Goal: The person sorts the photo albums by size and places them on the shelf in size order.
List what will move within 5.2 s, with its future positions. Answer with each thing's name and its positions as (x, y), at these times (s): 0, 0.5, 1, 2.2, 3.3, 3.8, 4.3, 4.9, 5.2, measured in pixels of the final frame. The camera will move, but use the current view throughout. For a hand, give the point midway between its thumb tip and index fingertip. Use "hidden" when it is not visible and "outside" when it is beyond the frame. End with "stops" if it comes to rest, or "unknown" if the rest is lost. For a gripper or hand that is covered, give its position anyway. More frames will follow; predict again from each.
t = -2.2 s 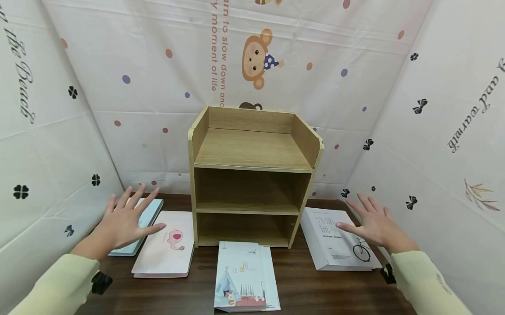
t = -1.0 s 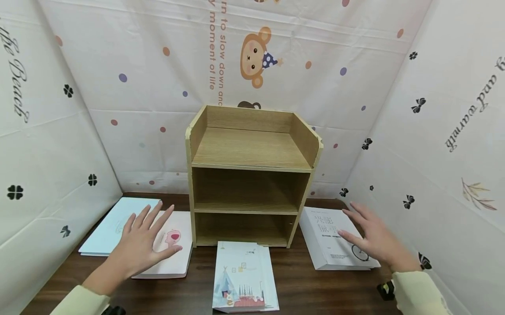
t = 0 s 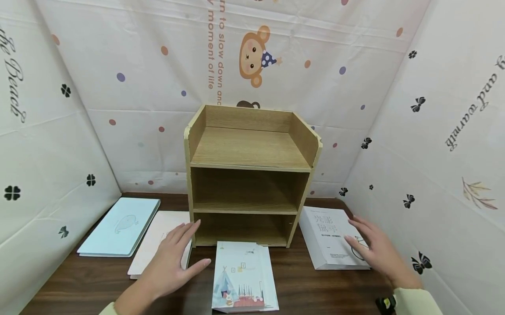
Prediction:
left hand: (204, 242) (224, 247) (247, 250) (286, 252) (304, 249) (310, 251) (316, 254) (320, 254) (321, 253)
right hand: (351, 233) (353, 236) (356, 239) (361, 240) (367, 237) (366, 239) (365, 241) (365, 251) (366, 250)

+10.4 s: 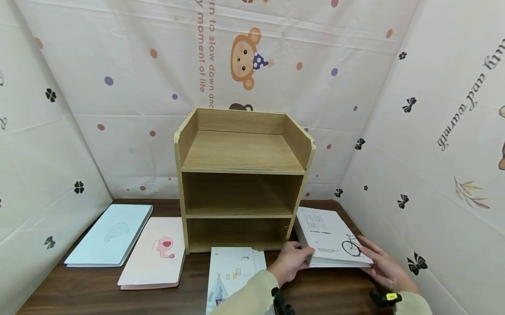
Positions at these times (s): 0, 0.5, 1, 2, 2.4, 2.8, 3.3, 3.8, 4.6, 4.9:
stack of white photo albums with bicycle cover: (329, 234) (330, 234) (331, 234) (333, 230) (334, 227) (337, 223) (338, 217) (342, 212) (344, 203) (345, 200)
left hand: (314, 250) (312, 243) (312, 245) (314, 243) (315, 239) (317, 234) (319, 226) (324, 220) (326, 209) (327, 205)
right hand: (365, 244) (364, 245) (365, 247) (369, 247) (371, 245) (374, 240) (377, 232) (382, 226) (385, 215) (386, 211)

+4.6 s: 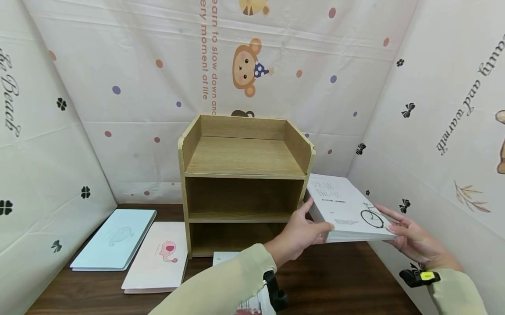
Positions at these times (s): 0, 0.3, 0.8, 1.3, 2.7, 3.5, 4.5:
stack of white photo albums with bicycle cover: (345, 207) (346, 204) (347, 199) (349, 193) (353, 175) (356, 164) (359, 150)
left hand: (326, 213) (327, 209) (329, 205) (330, 198) (336, 178) (340, 167) (343, 148)
right hand: (386, 219) (387, 215) (389, 210) (391, 203) (398, 183) (405, 173) (412, 157)

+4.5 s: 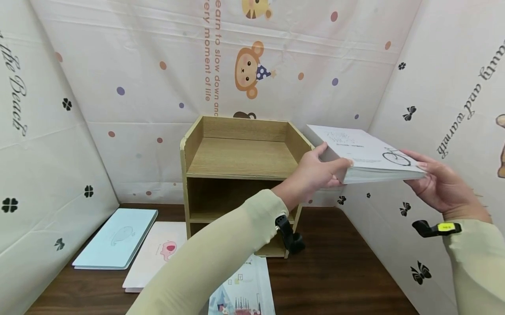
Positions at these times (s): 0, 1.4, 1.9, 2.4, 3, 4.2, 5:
stack of white photo albums with bicycle cover: (360, 152) (356, 137) (344, 135) (332, 136) (315, 138) (286, 141) (272, 145)
left hand: (343, 150) (334, 132) (319, 131) (304, 133) (287, 136) (252, 139) (234, 142)
right hand: (413, 160) (407, 144) (392, 143) (379, 144) (363, 146) (331, 151) (316, 155)

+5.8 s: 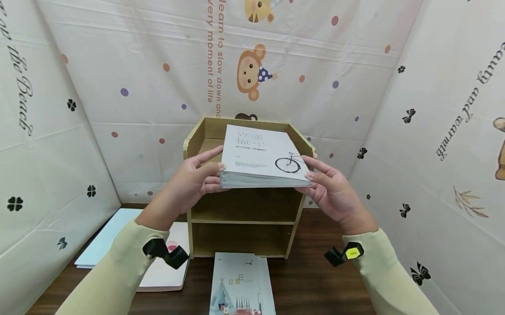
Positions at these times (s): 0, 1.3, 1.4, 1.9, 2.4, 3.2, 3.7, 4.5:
stack of white photo albums with bicycle cover: (263, 155) (252, 165) (252, 165) (252, 165) (252, 164) (251, 161) (252, 158) (253, 157)
left hand: (224, 156) (215, 167) (215, 167) (216, 169) (216, 170) (219, 167) stops
right hand: (305, 166) (295, 177) (295, 177) (294, 180) (293, 178) (291, 177) stops

